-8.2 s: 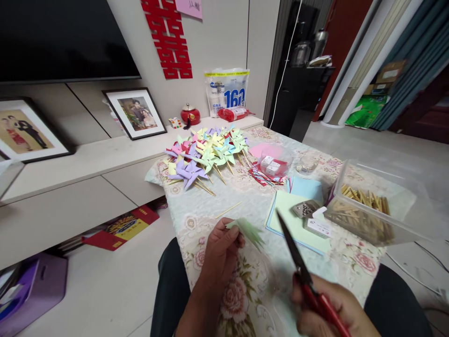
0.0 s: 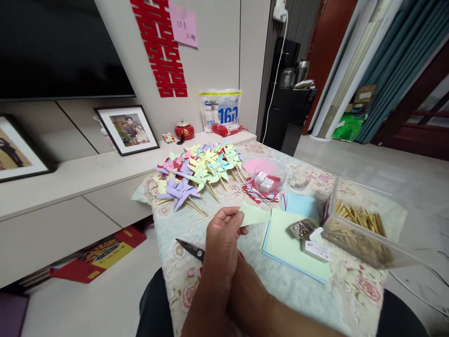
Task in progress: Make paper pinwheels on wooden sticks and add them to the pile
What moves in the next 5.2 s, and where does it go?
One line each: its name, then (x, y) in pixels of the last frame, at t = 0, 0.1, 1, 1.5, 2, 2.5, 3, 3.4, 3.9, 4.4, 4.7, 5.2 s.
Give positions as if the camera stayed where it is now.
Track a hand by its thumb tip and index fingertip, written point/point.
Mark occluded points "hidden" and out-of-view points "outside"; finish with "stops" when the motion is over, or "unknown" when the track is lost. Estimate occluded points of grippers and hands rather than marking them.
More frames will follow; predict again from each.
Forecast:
light green pinwheel paper: (253, 216) (246, 216) (261, 235) (261, 237) (261, 230) (260, 227) (258, 233) (258, 234) (254, 230) (257, 224) (261, 222) (264, 227)
left hand: (246, 212)/(240, 212) (239, 213)/(233, 212) (255, 227)/(253, 224) (254, 227)/(252, 224) (252, 225)/(253, 216) (260, 229)/(253, 218) (253, 226)/(249, 225) (253, 229)/(250, 228) (249, 228)/(250, 227) (234, 219)/(248, 225) (259, 233)/(253, 220) (254, 229)/(256, 223)

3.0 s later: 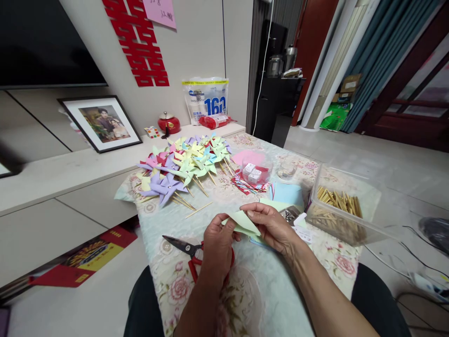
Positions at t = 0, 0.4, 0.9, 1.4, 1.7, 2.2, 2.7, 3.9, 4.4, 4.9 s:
light green pinwheel paper: (243, 223) (244, 224) (240, 220) (243, 214) (247, 212) (250, 217) (254, 216) (243, 225) (245, 219) (236, 215)
left hand: (239, 216)/(235, 216) (239, 220)/(237, 219) (235, 219)/(234, 218) (220, 212)/(234, 216) (245, 223)/(240, 211) (240, 220)/(242, 214) (253, 231)/(249, 212) (244, 224)/(238, 214) (245, 225)/(244, 217) (240, 215)/(240, 211)
right hand: (247, 214)/(243, 210) (246, 210)/(242, 210) (235, 230)/(233, 207) (244, 213)/(243, 214) (248, 218)/(245, 210) (251, 218)/(249, 214) (249, 216)/(246, 209) (250, 222)/(248, 211) (253, 221)/(255, 210) (261, 218)/(262, 205)

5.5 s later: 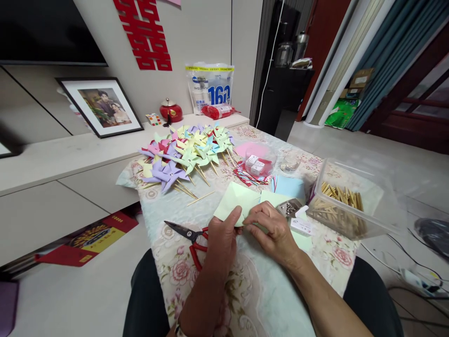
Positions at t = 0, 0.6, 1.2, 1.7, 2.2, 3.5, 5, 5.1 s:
light green pinwheel paper: (238, 203) (241, 206) (245, 207) (245, 207) (246, 209) (250, 218) (256, 217) (256, 216)
left hand: (242, 207)/(241, 206) (245, 214)/(246, 221) (247, 216)/(248, 221) (247, 215)/(249, 218) (253, 218)/(252, 231) (252, 224)/(248, 233) (257, 218)/(254, 215) (258, 219)/(256, 217)
right hand: (249, 223)/(243, 226) (251, 218)/(253, 226) (253, 217)/(256, 225) (253, 216)/(257, 225) (255, 215)/(257, 224) (267, 206)/(264, 186) (260, 220)/(267, 183) (260, 219)/(268, 182)

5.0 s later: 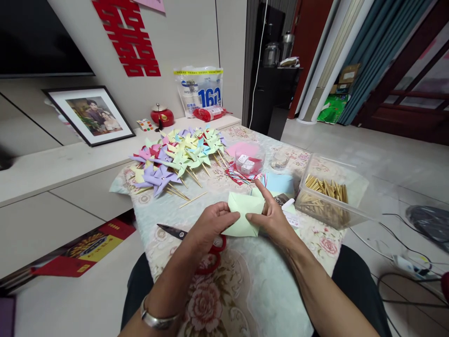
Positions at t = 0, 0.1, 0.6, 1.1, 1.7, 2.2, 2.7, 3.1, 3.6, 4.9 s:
light green pinwheel paper: (243, 213) (244, 213) (242, 214) (229, 208) (231, 210) (232, 212) (234, 212) (234, 212) (235, 212) (229, 214)
left hand: (243, 215)/(242, 212) (244, 215)/(244, 214) (245, 216)/(244, 209) (232, 209)/(233, 204) (237, 214)/(237, 209) (239, 217)/(240, 212) (240, 219)/(238, 216) (241, 220)/(239, 217) (240, 220)/(239, 217) (232, 224)/(232, 222)
right hand: (246, 216)/(255, 181) (247, 215)/(256, 180) (245, 215)/(253, 181) (243, 217)/(238, 215) (239, 225)/(238, 228) (241, 222)/(244, 228) (242, 222)/(245, 229) (243, 223)/(246, 229) (243, 223)/(245, 229) (253, 206)/(252, 196)

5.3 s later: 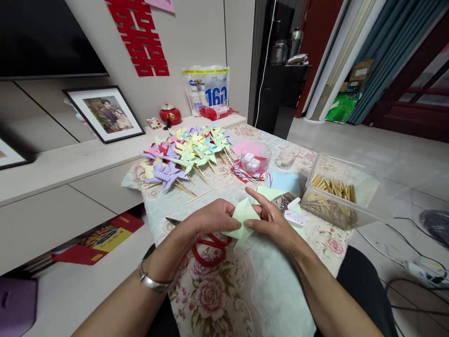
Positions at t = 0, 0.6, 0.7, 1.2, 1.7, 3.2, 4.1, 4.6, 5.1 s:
light green pinwheel paper: (244, 219) (247, 220) (249, 219) (250, 211) (248, 214) (235, 212) (238, 217) stops
left hand: (241, 228)/(240, 229) (245, 225)/(241, 218) (249, 218)/(243, 218) (257, 215)/(253, 207) (252, 214)/(251, 212) (242, 215)/(241, 213) (245, 220)/(243, 218) stops
right hand: (247, 223)/(245, 189) (247, 226)/(245, 189) (248, 222)/(249, 187) (251, 212)/(259, 181) (249, 214)/(256, 183) (243, 222)/(245, 226) (245, 222)/(249, 226) stops

